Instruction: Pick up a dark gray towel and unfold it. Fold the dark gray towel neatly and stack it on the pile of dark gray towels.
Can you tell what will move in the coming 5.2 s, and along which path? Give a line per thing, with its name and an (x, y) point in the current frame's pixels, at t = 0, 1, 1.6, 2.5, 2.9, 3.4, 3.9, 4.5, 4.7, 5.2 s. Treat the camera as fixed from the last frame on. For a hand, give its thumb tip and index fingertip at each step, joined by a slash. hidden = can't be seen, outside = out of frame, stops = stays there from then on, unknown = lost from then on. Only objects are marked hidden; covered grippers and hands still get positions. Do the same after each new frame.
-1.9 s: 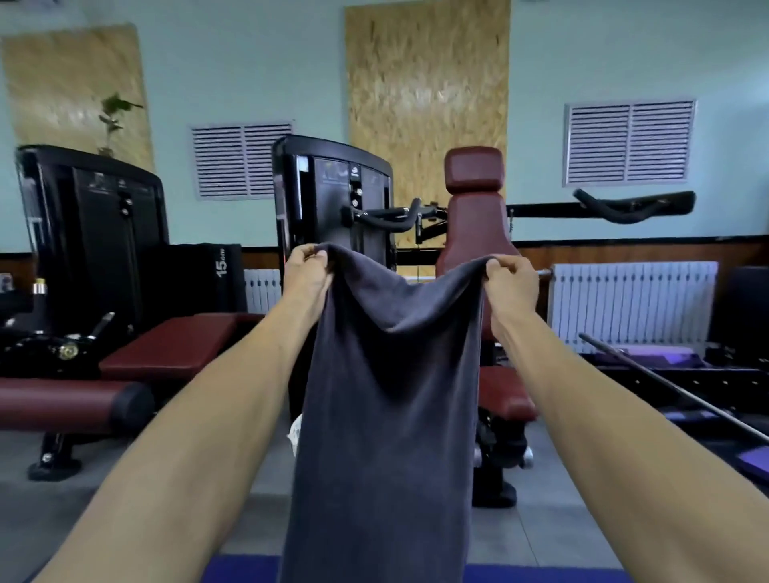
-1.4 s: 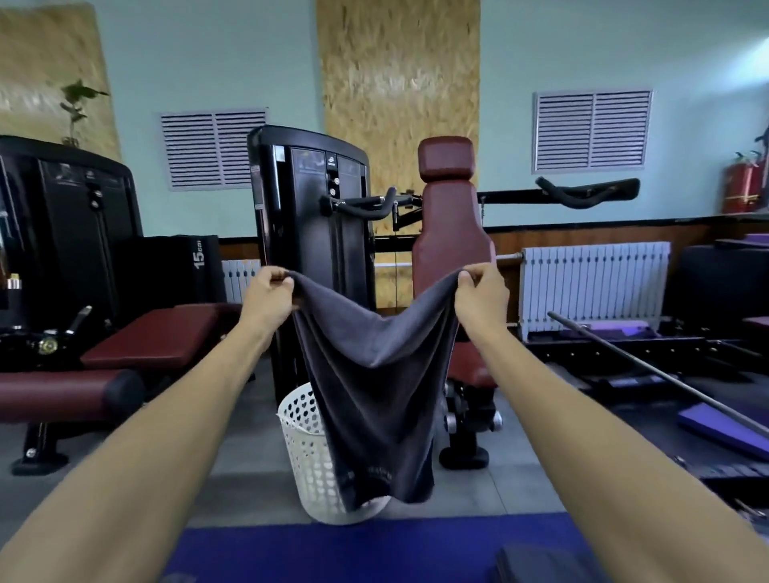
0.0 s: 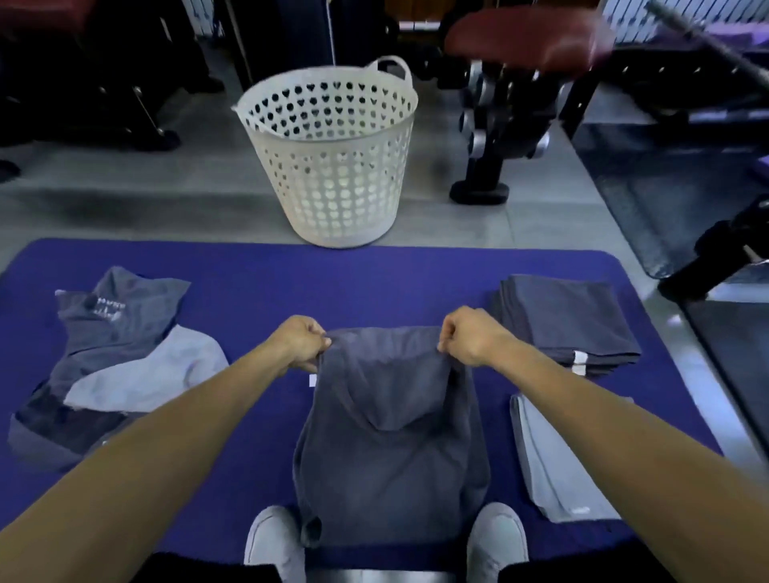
dark gray towel: (390, 433) (388, 421) (387, 420) (422, 421) (420, 424) (413, 427) (408, 411) (392, 472) (388, 490) (404, 291)
left hand: (325, 338)/(324, 344) (318, 333)/(317, 333) (318, 334)/(316, 335) (416, 343)/(416, 344) (416, 344)/(416, 344) (406, 342)/(407, 348) (325, 298)/(332, 306) (270, 334)/(278, 339) (277, 332)/(284, 347) (295, 224)/(303, 225)
right hand: (445, 344)/(446, 352) (374, 340)/(371, 343) (371, 347)/(370, 347) (456, 329)/(462, 334) (454, 326)/(464, 330) (456, 337)/(461, 346) (480, 275)/(480, 292) (503, 339)/(499, 357) (514, 331)/(514, 355) (535, 246)/(525, 256)

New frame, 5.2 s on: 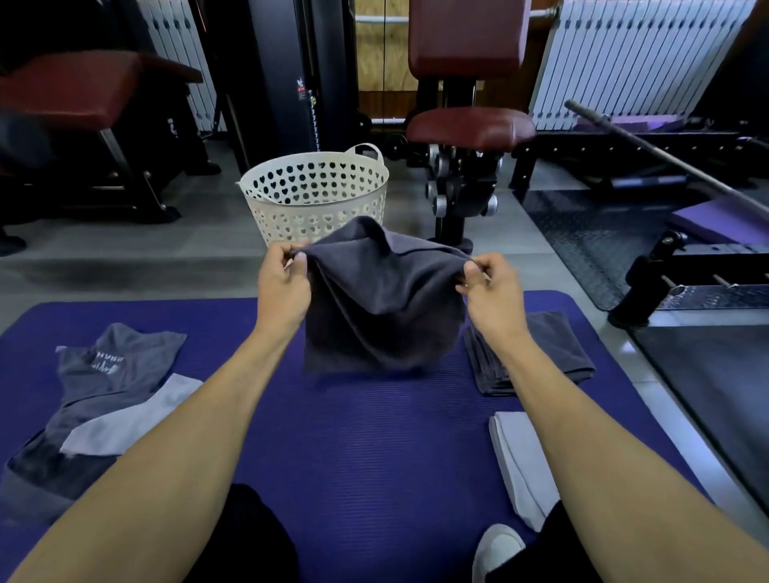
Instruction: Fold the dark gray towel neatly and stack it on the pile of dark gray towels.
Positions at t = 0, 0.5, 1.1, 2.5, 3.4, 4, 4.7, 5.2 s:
dark gray towel: (382, 301) (375, 433) (370, 487) (386, 479) (387, 476) (397, 466) (386, 465) (374, 469)
left hand: (300, 255)/(306, 255) (299, 419)/(302, 423) (298, 541)/(292, 551) (400, 419)/(406, 420) (438, 418)/(434, 412) (425, 401)/(429, 392) (385, 391)/(388, 388) (308, 400)/(309, 388)
right hand: (472, 262)/(466, 269) (452, 434)/(455, 451) (433, 555)/(443, 563) (431, 424)/(430, 421) (459, 418)/(455, 410) (461, 394)/(464, 405) (426, 390)/(425, 389) (345, 392)/(344, 388)

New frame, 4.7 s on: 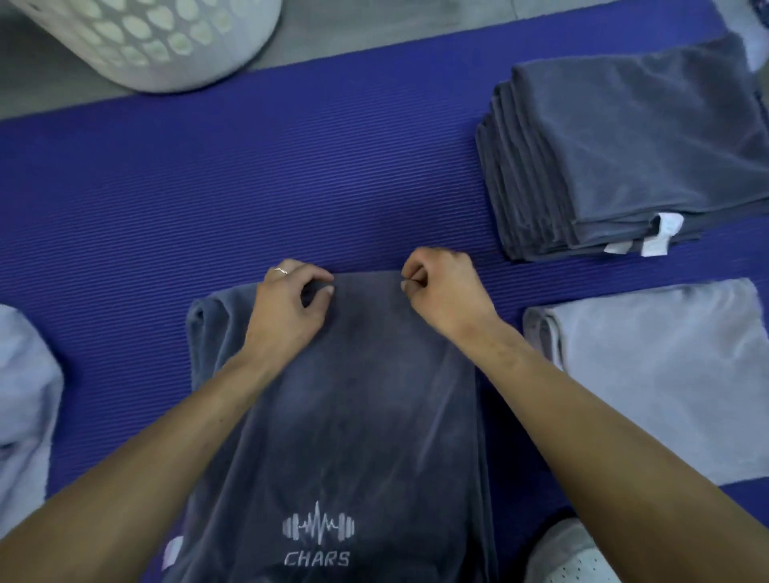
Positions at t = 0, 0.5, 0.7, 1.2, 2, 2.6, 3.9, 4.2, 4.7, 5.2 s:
dark gray towel: (342, 427) (327, 422) (325, 417) (321, 409) (259, 531) outside outside outside outside outside
left hand: (329, 288)/(333, 282) (192, 320)/(189, 298) (196, 308)/(201, 296) (175, 287)/(185, 291) (191, 344)/(190, 351) outside outside outside outside outside
right hand: (407, 279)/(406, 277) (251, 303)/(250, 293) (256, 301)/(258, 296) (251, 299)/(250, 299) (277, 342)/(277, 341) outside outside outside outside outside

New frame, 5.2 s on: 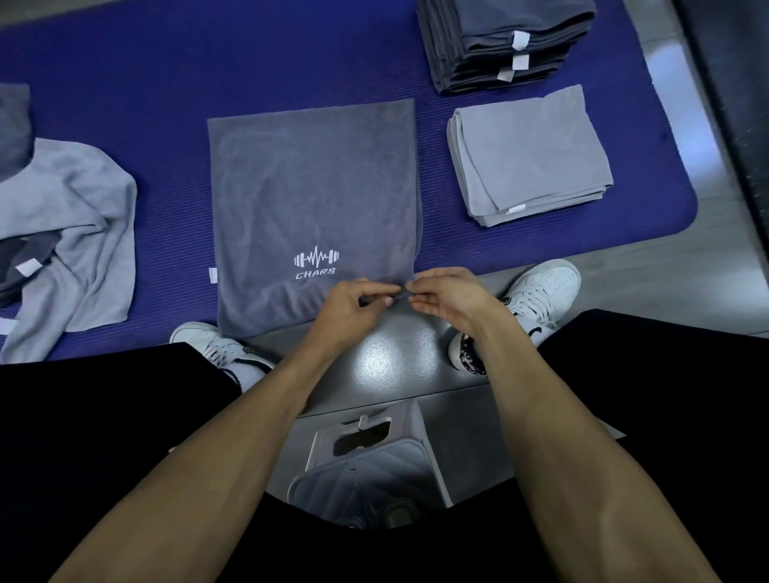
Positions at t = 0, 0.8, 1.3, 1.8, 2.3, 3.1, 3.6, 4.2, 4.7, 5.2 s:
dark gray towel: (315, 213) (279, 207) (273, 204) (265, 188) (304, 267) (255, 148) (295, 249) (306, 247) (326, 232) (351, 231)
left hand: (385, 300)/(396, 287) (220, 338)/(223, 346) (208, 315)/(197, 311) (174, 213)/(173, 202) outside/(67, 30) (91, 89)/(99, 126) (225, 235)/(216, 255) (342, 210)/(341, 222) (332, 176)/(331, 183) (375, 154)/(374, 160)
right hand: (405, 291)/(407, 285) (305, 300)/(303, 299) (332, 281)/(325, 268) (383, 174)/(381, 170) outside (380, 49)/(379, 75) (374, 205)/(380, 216) (363, 210)/(363, 227) (399, 241)/(411, 248) (427, 253)/(424, 256)

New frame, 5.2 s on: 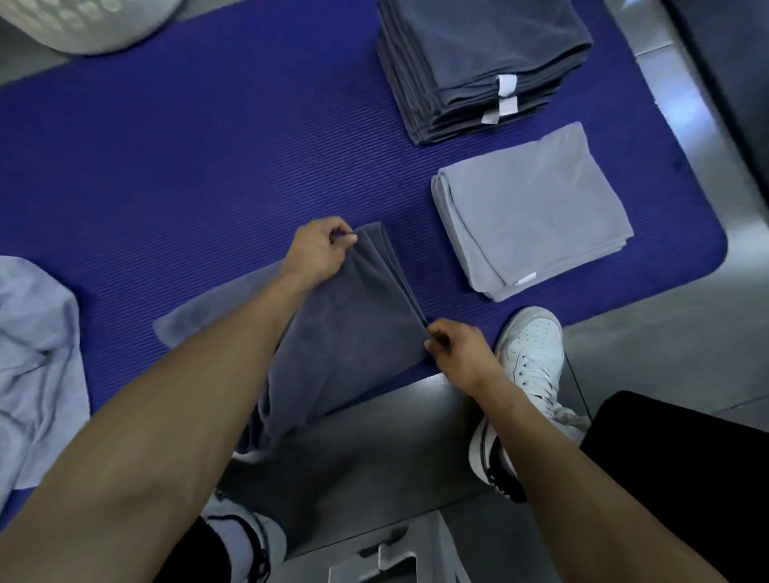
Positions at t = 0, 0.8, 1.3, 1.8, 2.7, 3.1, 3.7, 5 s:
dark gray towel: (336, 331) (350, 321) (318, 342) (246, 350) (208, 381) (171, 339) (289, 485) (318, 382)
left hand: (352, 235)/(352, 240) (369, 220)/(360, 216) (344, 242)/(344, 234) (131, 251)/(102, 255) outside outside (35, 335)/(61, 350) (237, 353)/(235, 360)
right hand: (429, 343)/(426, 346) (421, 326)/(428, 339) (428, 334)/(438, 346) (394, 214)/(408, 233) (189, 16)/(261, 77) (308, 203)/(342, 224) (314, 219)/(341, 246) (365, 315)/(381, 320)

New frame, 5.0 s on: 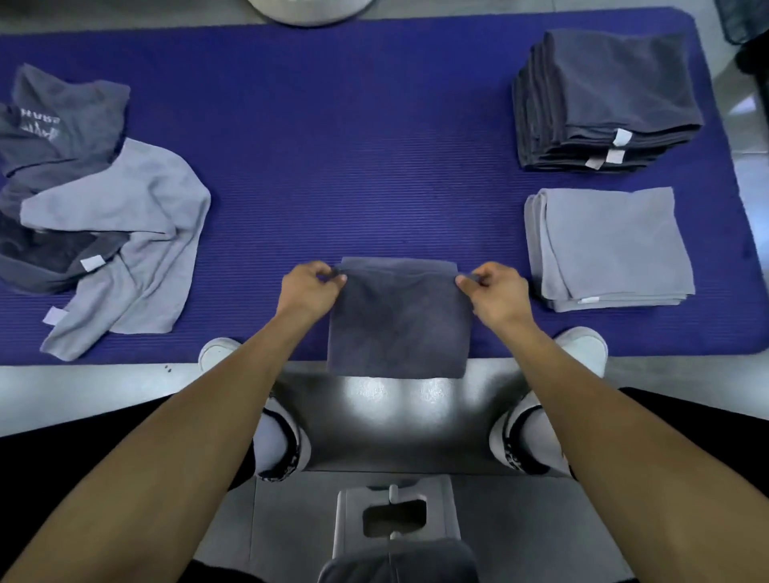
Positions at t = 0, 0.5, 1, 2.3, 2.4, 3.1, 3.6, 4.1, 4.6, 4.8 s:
dark gray towel: (399, 319) (404, 308) (399, 307) (455, 318) (491, 310) (678, 146) (634, 79) (626, 67) (643, 66) (633, 80)
left hand: (344, 273)/(338, 279) (376, 290)/(369, 266) (380, 307)/(369, 268) (404, 288)/(396, 273) (444, 323)/(427, 292) (660, 37)/(638, 37) (617, 6)/(586, 18) (594, 25)/outside (611, 50)/(586, 36) (596, 82)/(575, 70)
right hand: (457, 277)/(468, 285) (436, 293)/(443, 265) (412, 312)/(424, 276) (497, 259)/(502, 252) (524, 242)/(528, 237) outside (723, 6)/(714, 33) (698, 54)/(708, 40) (706, 71)/(713, 89) (691, 103)/(705, 113)

